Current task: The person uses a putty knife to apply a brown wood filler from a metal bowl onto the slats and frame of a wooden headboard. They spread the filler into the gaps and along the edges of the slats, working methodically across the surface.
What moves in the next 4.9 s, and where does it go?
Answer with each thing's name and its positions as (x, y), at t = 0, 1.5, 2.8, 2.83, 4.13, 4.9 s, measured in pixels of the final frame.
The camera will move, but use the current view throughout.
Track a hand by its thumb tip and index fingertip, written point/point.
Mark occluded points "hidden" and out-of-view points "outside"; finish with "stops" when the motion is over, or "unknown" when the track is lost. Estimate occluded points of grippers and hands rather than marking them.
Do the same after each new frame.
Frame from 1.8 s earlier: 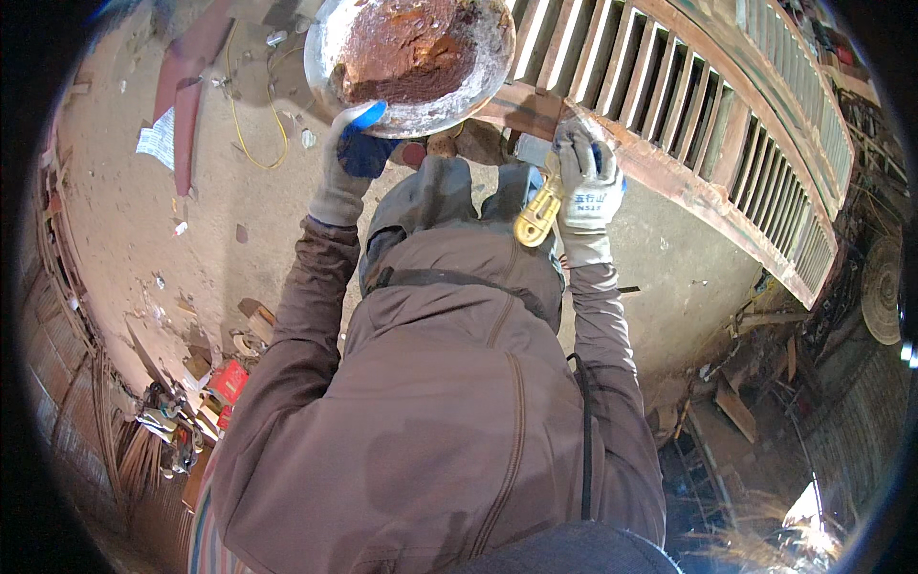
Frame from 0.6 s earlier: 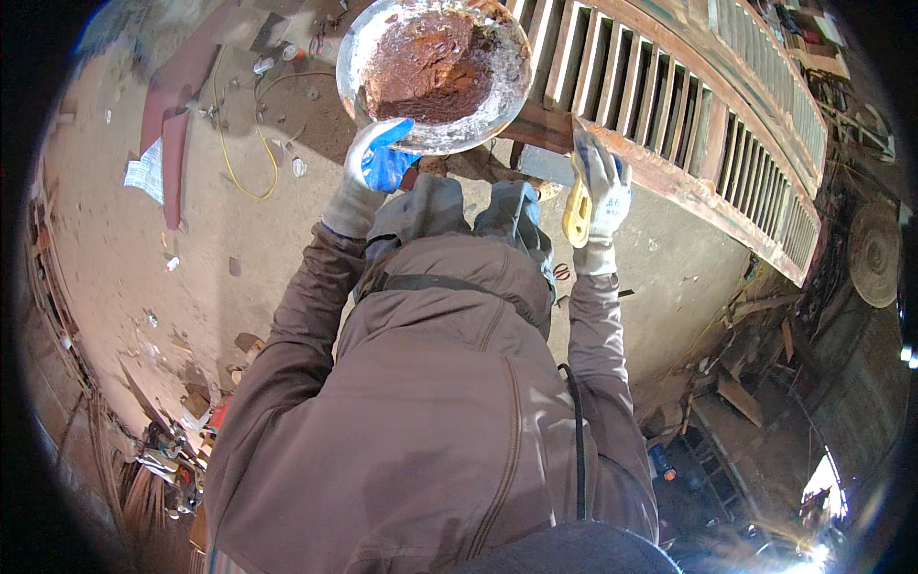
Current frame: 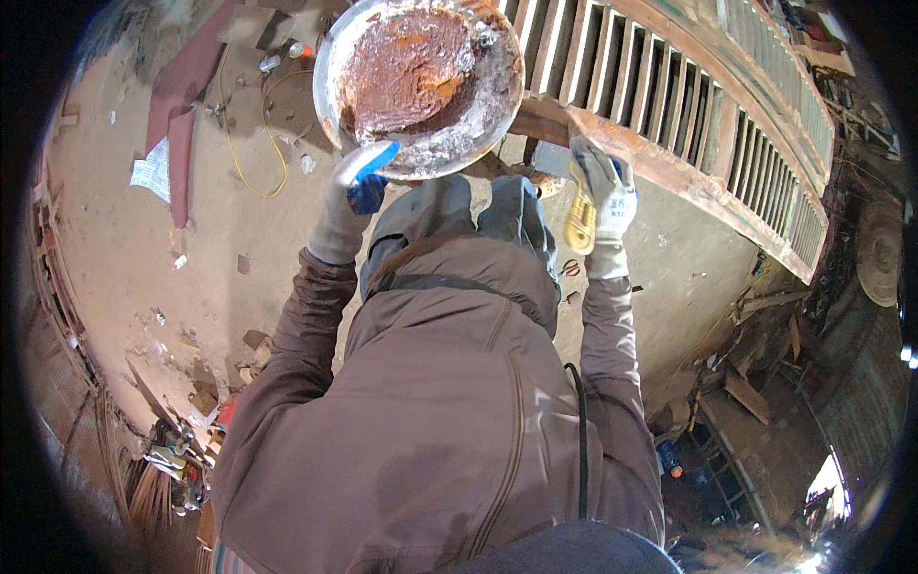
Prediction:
metal bowl of brown wood filler: (419, 80) (362, 96) (328, 101) stops
yellow-handled putty knife: (582, 194) (595, 198) (536, 199) (538, 200) (537, 187) (510, 173)
left hand: (379, 171)/(385, 146) (347, 187)/(339, 162) (317, 186)/(311, 162) (319, 187)/(312, 164) (316, 184)/(308, 161) (312, 186)/(308, 165)
right hand: (580, 171)/(585, 149) (590, 178)/(589, 157) (544, 173)/(540, 153) (547, 178)/(543, 159) (524, 155)/(524, 131) (508, 148)/(505, 122)

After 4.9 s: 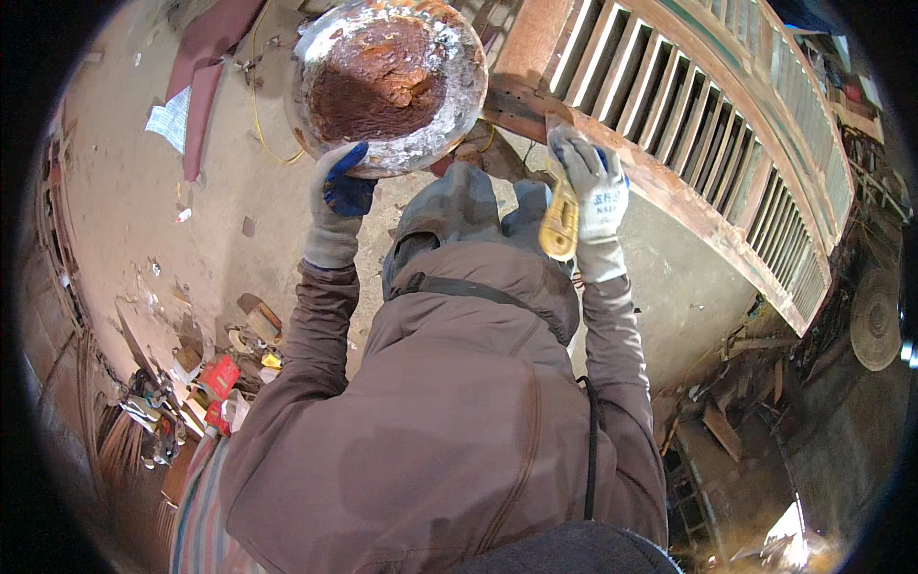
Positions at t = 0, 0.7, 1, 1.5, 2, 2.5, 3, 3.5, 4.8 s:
metal bowl of brown wood filler: (386, 86) (373, 83) (372, 84) (372, 85) (364, 87) (344, 99) (338, 91) (348, 103) (480, 120)
yellow-handled putty knife: (559, 192) (521, 192) (528, 165) (593, 152) (551, 157) (483, 137) (526, 163) (508, 185) (463, 164)
left hand: (358, 168)/(357, 147) (352, 167)/(352, 148) (354, 166)/(351, 145) (358, 168)/(354, 148) (357, 172)/(345, 150) (319, 180)/(325, 161) (320, 172)/(322, 153) (334, 183)/(333, 165) (436, 205)/(411, 146)
right hand: (561, 167)/(563, 141) (530, 172)/(530, 148) (535, 145)/(541, 119) (573, 132)/(578, 127) (550, 152)/(557, 119) (518, 128)/(525, 106) (540, 152)/(548, 128) (519, 161)/(524, 132) (483, 166)/(487, 149)

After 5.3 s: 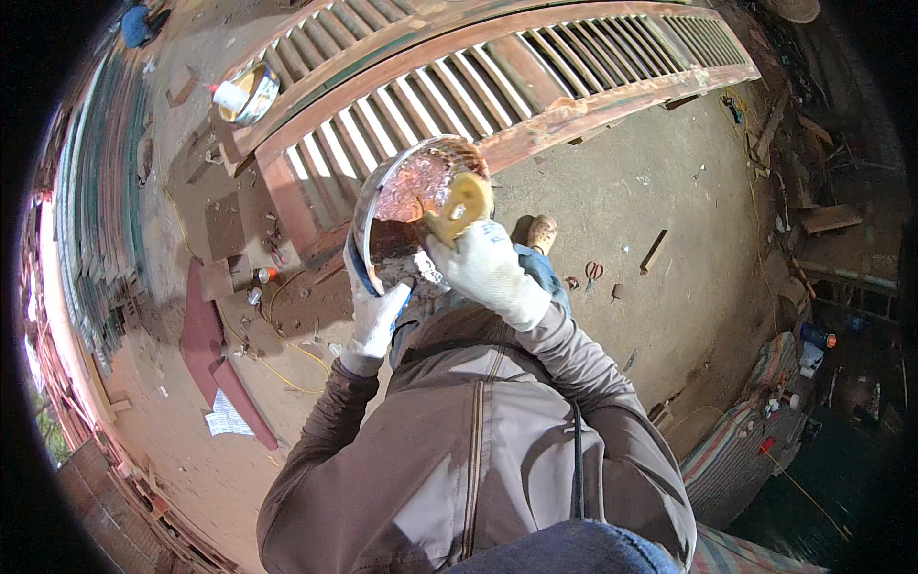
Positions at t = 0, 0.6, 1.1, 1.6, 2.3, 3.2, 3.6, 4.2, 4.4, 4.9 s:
metal bowl of brown wood filler: (419, 208) (615, 136) (631, 71) (608, 39) (612, 61) (562, 179) (565, 234) (574, 310) (572, 312) (566, 306)
yellow-handled putty knife: (450, 218) (721, 169) (748, 143) (729, 103) (728, 121) (707, 130) (677, 127) (566, 137) (581, 146) (589, 151)
left hand: (406, 284)/(358, 230) (582, 172)/(593, 170) (607, 93)/(614, 92) (599, 61)/(602, 60) (637, 99)/(614, 87) (608, 206)/(556, 206) (609, 257)/(563, 257) (616, 318)/(583, 323) stops
right hand: (435, 242)/(433, 223) (712, 173)/(705, 163) (733, 130)/(734, 118) (728, 101)/(721, 91) (714, 111)/(709, 94) (691, 125)/(684, 109) (659, 128)/(647, 115) (554, 134)/(537, 131) (571, 147)/(553, 147) (581, 157)/(566, 154)

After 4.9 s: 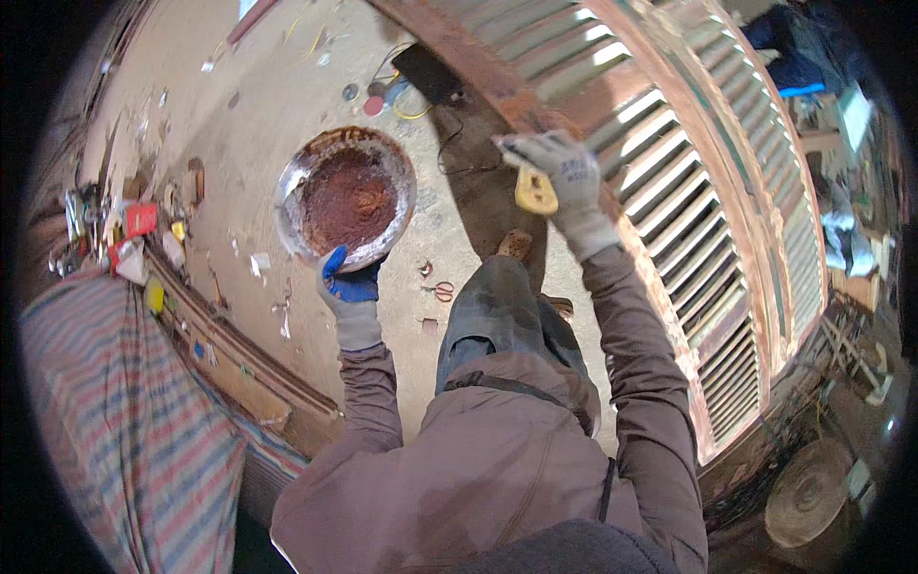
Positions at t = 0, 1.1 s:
metal bowl of brown wood filler: (346, 198) (664, 362)
yellow-handled putty knife: (528, 174) (658, 448)
left hand: (336, 253)/(340, 228) (613, 416)/(633, 343)
right hand: (516, 163)/(513, 140) (668, 439)/(681, 426)

